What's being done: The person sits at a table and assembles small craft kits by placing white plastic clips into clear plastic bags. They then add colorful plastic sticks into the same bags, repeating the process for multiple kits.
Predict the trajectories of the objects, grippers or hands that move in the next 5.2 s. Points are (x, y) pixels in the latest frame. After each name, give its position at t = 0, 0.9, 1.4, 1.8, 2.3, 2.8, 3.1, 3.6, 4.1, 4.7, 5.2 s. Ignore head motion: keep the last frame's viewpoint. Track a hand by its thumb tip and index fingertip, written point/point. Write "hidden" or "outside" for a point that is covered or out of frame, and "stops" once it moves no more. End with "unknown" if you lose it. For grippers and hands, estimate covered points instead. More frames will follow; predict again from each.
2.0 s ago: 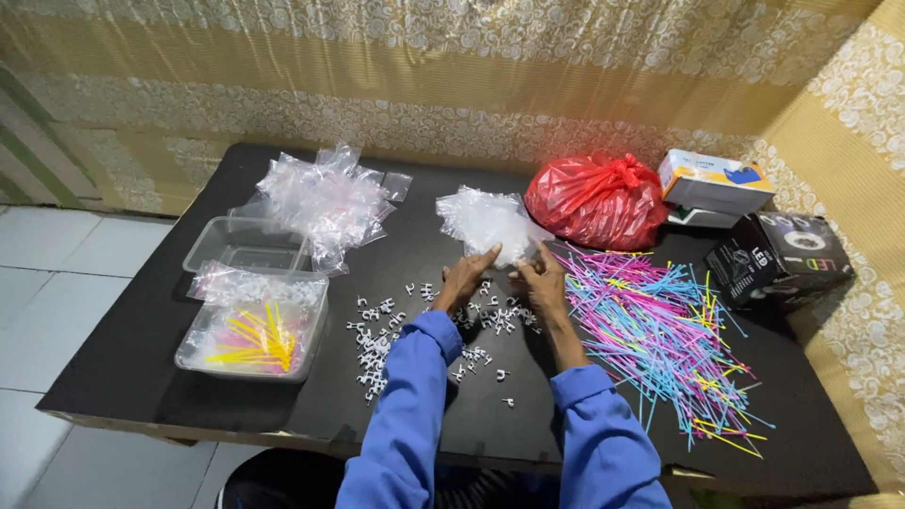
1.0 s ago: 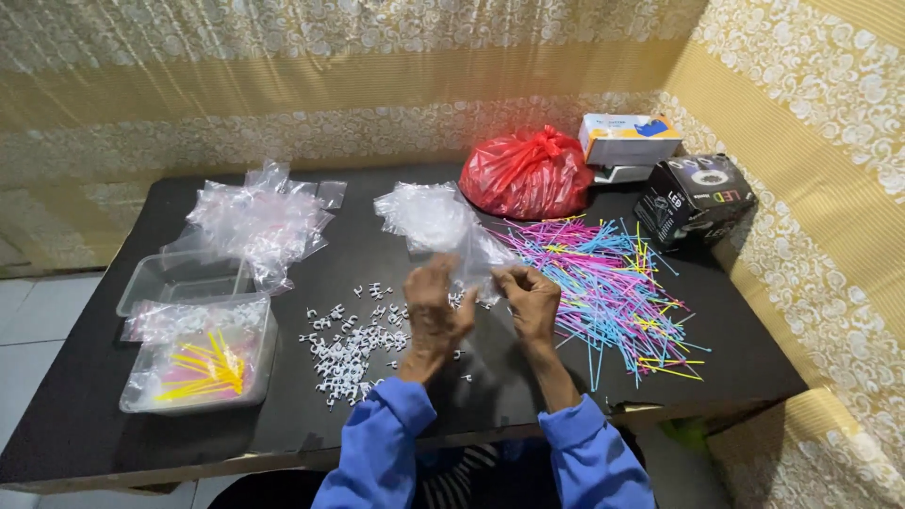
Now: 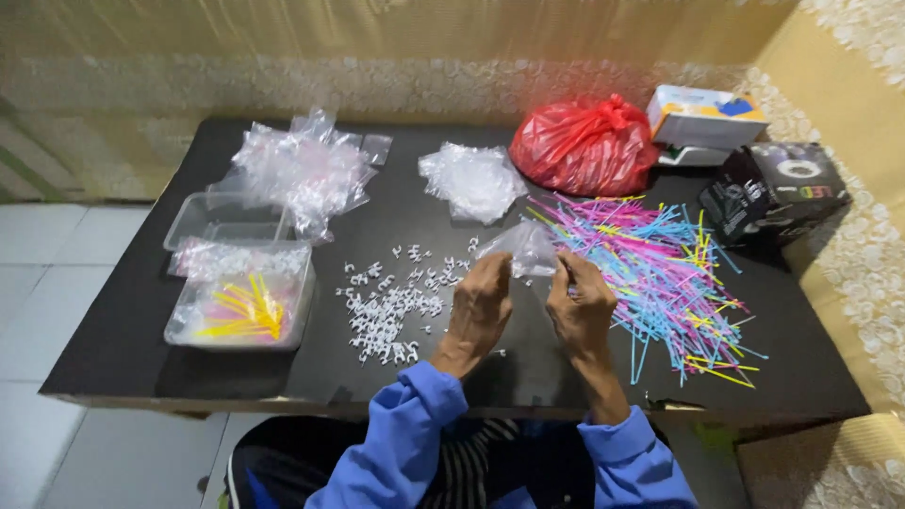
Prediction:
small clear plastic bag: (523, 249) (524, 258) (511, 261) (516, 262) (517, 265) (522, 268) (527, 276) (529, 280) stops
left hand: (512, 269)/(513, 267) (517, 267)/(510, 255) (489, 294)/(531, 269) (489, 294)/(511, 286) (492, 289)/(511, 283) (493, 287)/(506, 289) (488, 285)/(497, 287) stops
right hand: (562, 262)/(557, 255) (523, 286)/(521, 281) (523, 290)/(521, 285) (523, 295)/(523, 283) (517, 293)/(521, 274) (522, 296)/(522, 274) (586, 287)/(580, 279) (610, 278)/(606, 276) (621, 268)/(618, 259) (610, 274)/(615, 262) (592, 298)/(589, 290)

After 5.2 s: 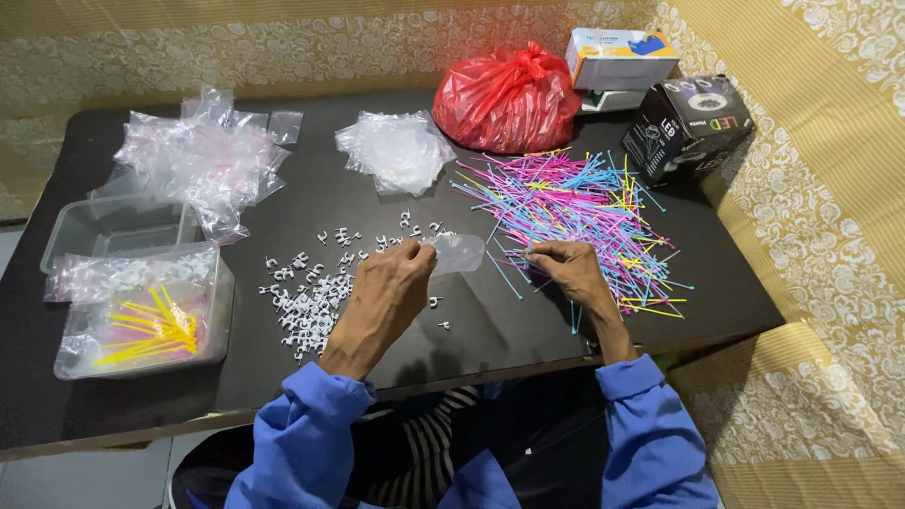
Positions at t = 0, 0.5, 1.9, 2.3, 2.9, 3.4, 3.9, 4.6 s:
small clear plastic bag: (457, 253) (456, 252) (437, 247) (438, 245) (449, 243) (438, 237) stops
thin blue plastic stick: hidden hidden hidden (506, 246) (459, 237) hidden hidden hidden
left hand: (421, 265)/(426, 267) (421, 265)/(426, 265) (396, 264)/(404, 266) (401, 259)/(406, 263) (414, 253)/(419, 256) (402, 253)/(407, 256) stops
right hand: (531, 258)/(527, 251) (547, 242)/(551, 220) (503, 270)/(501, 261) (510, 252)/(510, 245) (489, 230)/(475, 225) (519, 208)/(509, 198) (506, 202)/(500, 197) (531, 210)/(509, 203)

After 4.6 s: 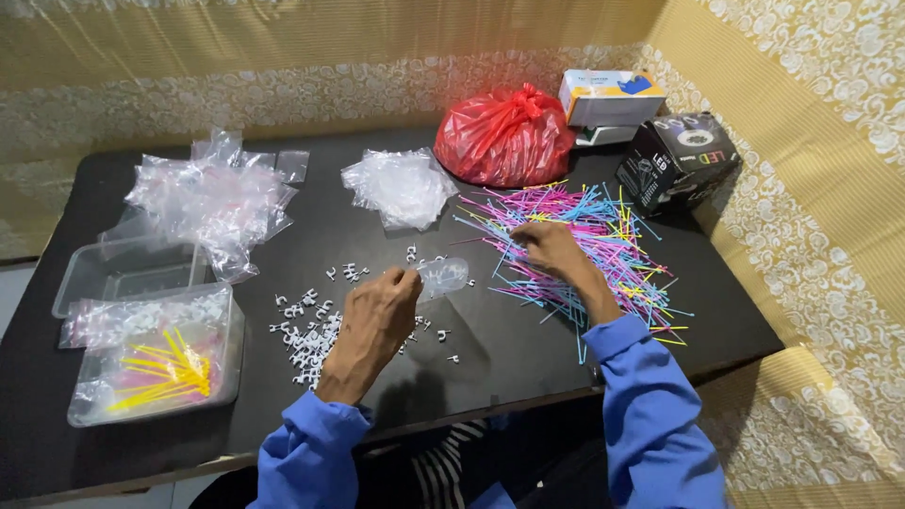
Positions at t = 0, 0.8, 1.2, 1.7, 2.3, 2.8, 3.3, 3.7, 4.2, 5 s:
small clear plastic bag: (441, 276) (449, 275) (458, 275) (456, 286) (465, 292) (476, 282) (467, 290) (461, 290) (461, 292) (452, 286)
thin blue plastic stick: hidden (551, 223) (533, 237) (467, 258) (466, 287) hidden hidden hidden hidden hidden
thin blue plastic stick: hidden hidden hidden hidden hidden hidden hidden hidden (585, 263) (555, 272)
left hand: (408, 292)/(412, 295) (420, 288)/(420, 291) (428, 287)/(426, 291) (439, 292)/(439, 297) (449, 292)/(445, 300) (453, 293)/(449, 300) (441, 304)/(439, 310) (439, 302)/(435, 310) (437, 308)/(431, 314) (429, 299)/(425, 307)
right hand: (531, 245)/(510, 238) (539, 224)/(538, 215) (524, 241)/(528, 239) (463, 271)/(462, 270) (475, 287)/(467, 271) (538, 281)/(520, 277) (574, 295)/(565, 283) (579, 283)/(575, 278) (579, 266)/(577, 254) (579, 285)/(562, 270)

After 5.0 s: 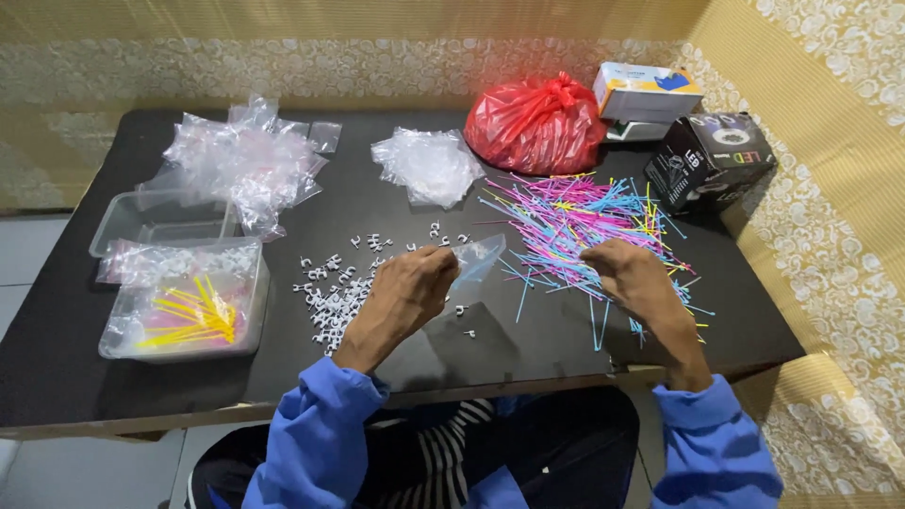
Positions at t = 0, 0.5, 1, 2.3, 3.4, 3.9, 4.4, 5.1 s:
small clear plastic bag: (477, 259) (481, 269) (479, 266) (470, 266) (468, 267) (467, 269) (485, 270) (488, 273)
thin blue plastic stick: (577, 259) (496, 253) (482, 267) hidden hidden hidden hidden hidden
thin blue plastic stick: hidden hidden hidden hidden hidden hidden (571, 250) (499, 258)
left hand: (453, 268)/(449, 277) (458, 279)/(456, 283) (452, 279)/(456, 278) (447, 277)/(443, 285) (446, 275)/(445, 285) (447, 279)/(442, 286) (466, 279)/(457, 284) (474, 279)/(474, 281)
right hand: (600, 273)/(584, 257) (526, 251)/(512, 249) (522, 250)/(507, 230) (566, 294)/(561, 290) (551, 289)/(548, 278) (549, 285)/(549, 269) (562, 260)/(563, 257) (497, 269)/(493, 268)

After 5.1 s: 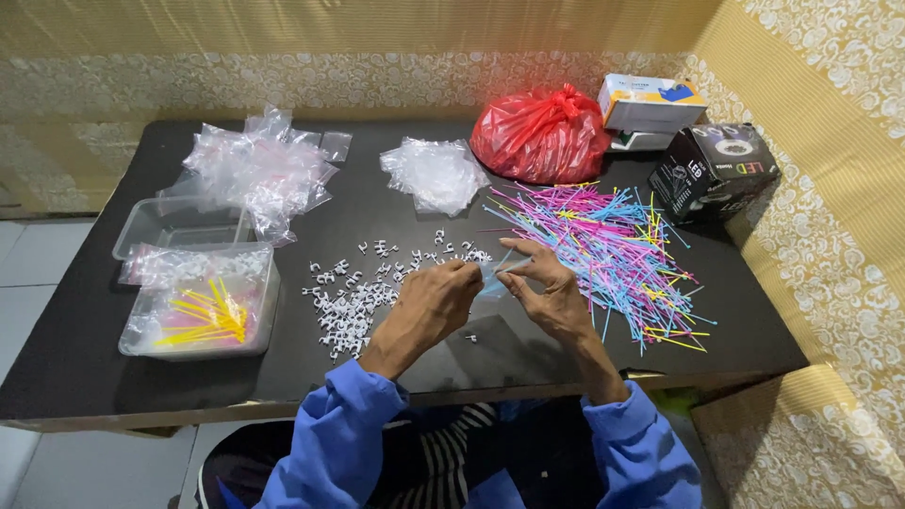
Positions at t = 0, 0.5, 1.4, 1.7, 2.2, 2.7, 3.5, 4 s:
thin blue plastic stick: hidden hidden hidden hidden (573, 249) (522, 258) hidden hidden
left hand: (477, 284)/(478, 286) (469, 284)/(465, 288) (466, 286)/(461, 293) (462, 286)/(458, 291) (464, 281)/(465, 284) (481, 284)/(480, 288) (481, 285)/(472, 292) (478, 289)/(474, 294)
right hand: (500, 275)/(497, 274) (561, 288)/(557, 278) (557, 287)/(553, 281) (546, 279)/(543, 279) (561, 263)/(563, 260) (505, 270)/(505, 264) (609, 275)/(606, 269) (596, 289)/(589, 284)

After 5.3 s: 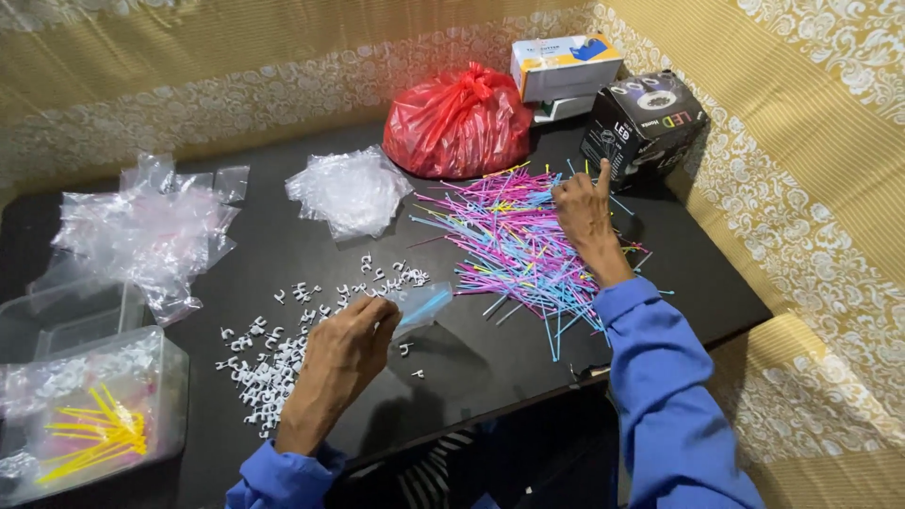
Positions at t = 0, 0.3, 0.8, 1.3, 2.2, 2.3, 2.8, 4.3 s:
small clear plastic bag: (421, 304) (423, 305) (420, 310) (419, 316) (417, 320) (419, 322) (409, 328) (404, 327)
few thin blue plastic sticks: hidden hidden (558, 268) (568, 260) (519, 265) (514, 276) (435, 309) (407, 329)
left hand: (394, 320)/(396, 323) (395, 321)/(396, 325) (390, 326)/(394, 331) (389, 331)/(392, 337) (390, 335)/(387, 342) (392, 336)/(389, 344) (397, 337)/(394, 345) (376, 343)/(379, 344)
right hand: (562, 198)/(557, 196) (560, 231)/(557, 228) (558, 273)/(552, 268) (563, 258)/(563, 251) (505, 274)/(512, 264) (481, 291)/(486, 287) (419, 323)/(415, 317) (538, 297)/(534, 289)

